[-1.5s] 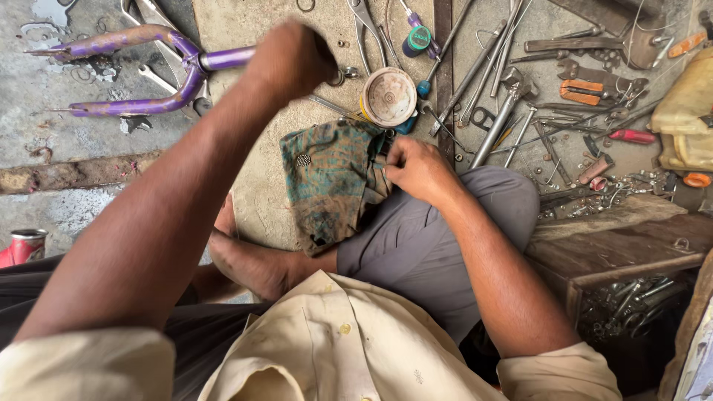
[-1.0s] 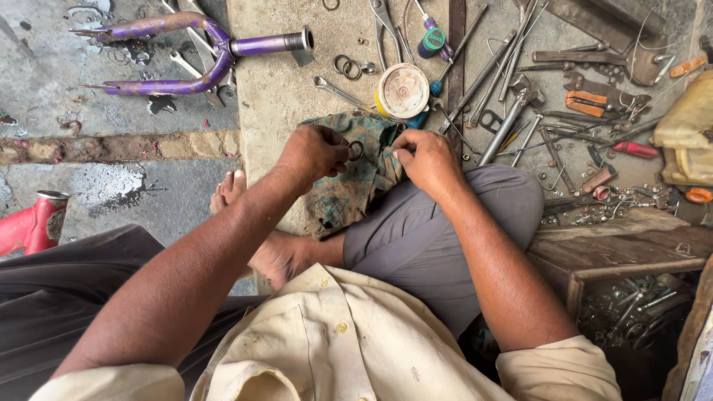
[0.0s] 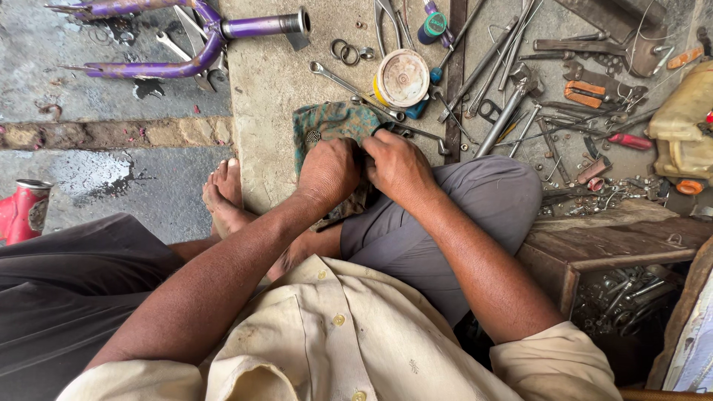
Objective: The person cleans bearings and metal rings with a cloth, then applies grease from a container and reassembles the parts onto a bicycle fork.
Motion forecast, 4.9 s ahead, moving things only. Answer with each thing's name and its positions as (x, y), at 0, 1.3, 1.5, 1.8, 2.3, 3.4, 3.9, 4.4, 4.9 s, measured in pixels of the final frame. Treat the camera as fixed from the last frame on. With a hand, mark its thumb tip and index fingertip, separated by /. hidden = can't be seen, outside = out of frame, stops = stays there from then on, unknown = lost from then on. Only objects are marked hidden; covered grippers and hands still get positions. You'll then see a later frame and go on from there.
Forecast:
green-brown patterned cloth: (336, 150) (340, 144) (340, 144) (343, 144) (345, 162) (339, 151) stops
left hand: (353, 158)/(345, 159) (357, 153)/(352, 149) (359, 153)/(355, 144) (356, 154)/(349, 151) (353, 137)/(350, 140) (361, 153)/(356, 149) (361, 154)/(354, 147) (363, 146)/(355, 143) (363, 145)/(355, 142)
right hand: (372, 165)/(372, 150) (372, 147)/(371, 137) (370, 148)/(371, 137) (369, 149)/(373, 141) (380, 141)/(380, 137) (371, 150)/(370, 140) stops

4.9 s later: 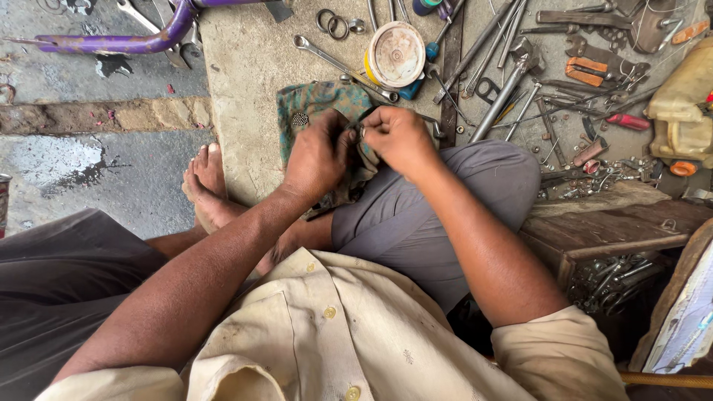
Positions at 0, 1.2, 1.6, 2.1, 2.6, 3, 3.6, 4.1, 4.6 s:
green-brown patterned cloth: (332, 136) (336, 162) (338, 162) (336, 156) (332, 144) (332, 136) (330, 148) (329, 157) (326, 152)
shiny steel bearing ring: hidden (345, 111) (342, 107) (344, 120) (359, 128) (357, 127) hidden hidden hidden
left hand: (352, 131)/(343, 127) (339, 112)/(343, 111) (336, 111)/(341, 111) (343, 122)/(344, 128) (355, 134)/(356, 132) (351, 137)/(344, 135) (361, 139)/(349, 150) (335, 113)/(338, 120) (342, 123)/(351, 129)
right hand: (362, 131)/(361, 126) (386, 101)/(397, 128) (387, 131)/(398, 135) (372, 128)/(371, 128) (368, 135)/(367, 135) (368, 122)/(369, 113) (365, 134)/(371, 129) (364, 130)/(368, 122) (356, 135)/(354, 124)

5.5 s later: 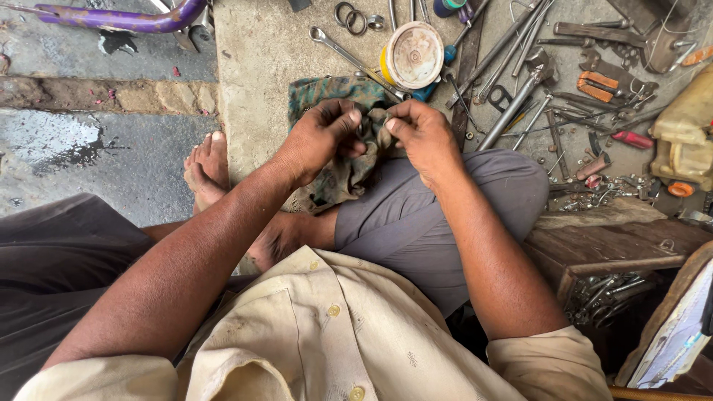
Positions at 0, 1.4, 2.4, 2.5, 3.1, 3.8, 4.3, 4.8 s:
shiny steel bearing ring: hidden hidden (326, 86) (317, 78) (324, 39) (346, 19) (350, 14) (350, 14)
dark brownish bearing ring: (345, 14) (345, 14) (345, 14) (347, 13) outside (381, 20) (387, 16) (388, 13)
left hand: (357, 113)/(360, 113) (360, 130)/(356, 114) (319, 86)/(321, 74) (310, 78)/(313, 65) (313, 45)/(311, 19) (331, 42)/outside (338, 36)/outside (336, 34)/outside
right hand: (388, 122)/(384, 117) (376, 134)/(384, 131) (351, 34)/(352, 8) (342, 26)/(348, 7) (386, 8)/outside (403, 34)/outside (410, 32)/outside (415, 26)/outside

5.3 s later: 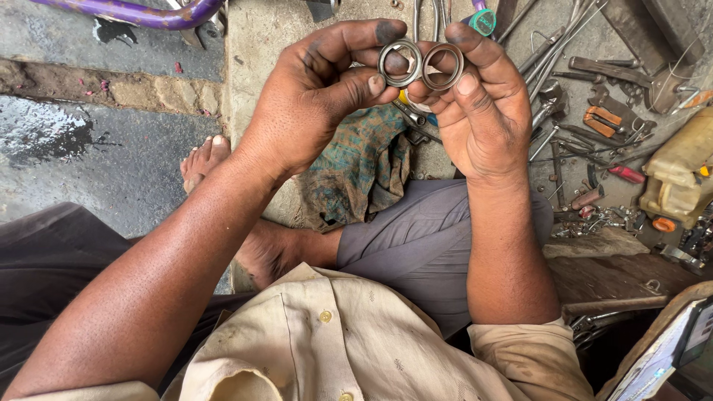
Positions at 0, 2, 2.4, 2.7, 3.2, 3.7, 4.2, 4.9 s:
shiny steel bearing ring: (400, 63) (288, 76) (297, 74) stops
dark brownish bearing ring: (442, 67) outside stops
yellow grease tub: (407, 98) (407, 98) (407, 98) (407, 98) (466, 89) (451, 70) (445, 70) (445, 70)
round white lid: (447, 84) (447, 84) (447, 84) (447, 84) (454, 76) (451, 62) stops
left hand: (382, 84)/(396, 28) (278, 69)/(280, 58) (292, 69)/(287, 60) (291, 66)/(291, 56) (351, 87)/(350, 77) (345, 89)/(341, 69) (307, 184)/(280, 174) (316, 186)/(317, 183)
right hand: (465, 78)/(454, 41) outside outside (431, 105)/(458, 34) (422, 110)/(458, 33) (422, 96)/(466, 18) (408, 138)/(425, 121) (399, 157)/(389, 151)

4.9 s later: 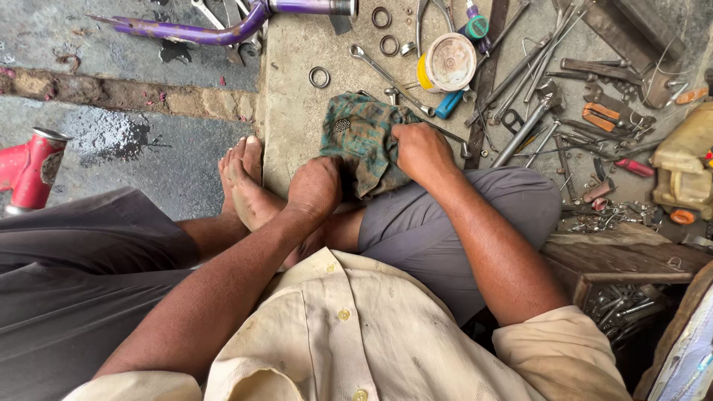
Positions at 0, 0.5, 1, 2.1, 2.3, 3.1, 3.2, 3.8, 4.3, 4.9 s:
yellow grease tub: (446, 66) (446, 66) (446, 66) (446, 66) (446, 66) (405, 79) (410, 78) (423, 71) (424, 73) (414, 102)
round white lid: (451, 61) (451, 61) (451, 61) (451, 61) (451, 61) (418, 81) (422, 80) (432, 75) (429, 80) (416, 112)
left hand: (333, 175)/(335, 174) (318, 136)/(304, 135) (324, 136)/(317, 133) (328, 131)/(320, 127) (326, 130)/(318, 126) (407, 109)/(412, 33) (410, 112)/(417, 39) (418, 101)/(442, 33) (419, 102)/(449, 33) (407, 117)/(438, 70)
right hand: (408, 145)/(398, 140) (395, 120)/(414, 106) (388, 120)/(397, 110) (390, 112)/(395, 106) (408, 91)/(432, 63) (409, 85)/(433, 34) (412, 88)/(436, 35) (431, 88)/(455, 29) (437, 83)/(457, 39) (442, 92)/(449, 74)

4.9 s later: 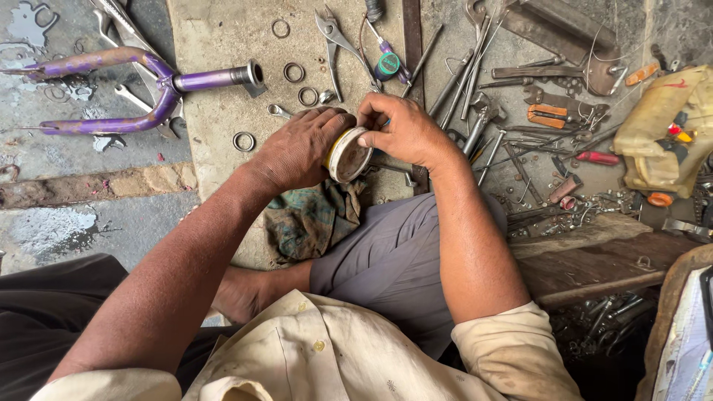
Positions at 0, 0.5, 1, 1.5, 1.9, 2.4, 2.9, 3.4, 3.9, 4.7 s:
shiny steel bearing ring: (244, 141) (244, 141) (244, 141) (244, 141) (244, 141) (244, 141) (230, 139) (291, 205) (287, 241) (274, 249)
yellow grease tub: (342, 151) (353, 141) (347, 104) (370, 97) stops
round white lid: (353, 155) (363, 145) (463, 109) stops
left hand: (335, 169)/(350, 122) (348, 165)/(360, 108) (351, 134)/(327, 77) (369, 124)/(342, 79) (315, 130)/(303, 96) (211, 131)/(202, 128) (227, 134)/(219, 132) (261, 193)/(287, 197) (254, 229)/(278, 231) (240, 248)/(258, 247)
right hand: (361, 141)/(362, 124) (374, 129)/(382, 109) (492, 97)/(501, 86) (411, 96)/(409, 60) (389, 134)/(382, 81) (377, 132)/(367, 91) (386, 117)/(383, 89) (392, 206)/(317, 180) (378, 285)/(296, 253) (415, 353)/(357, 223)

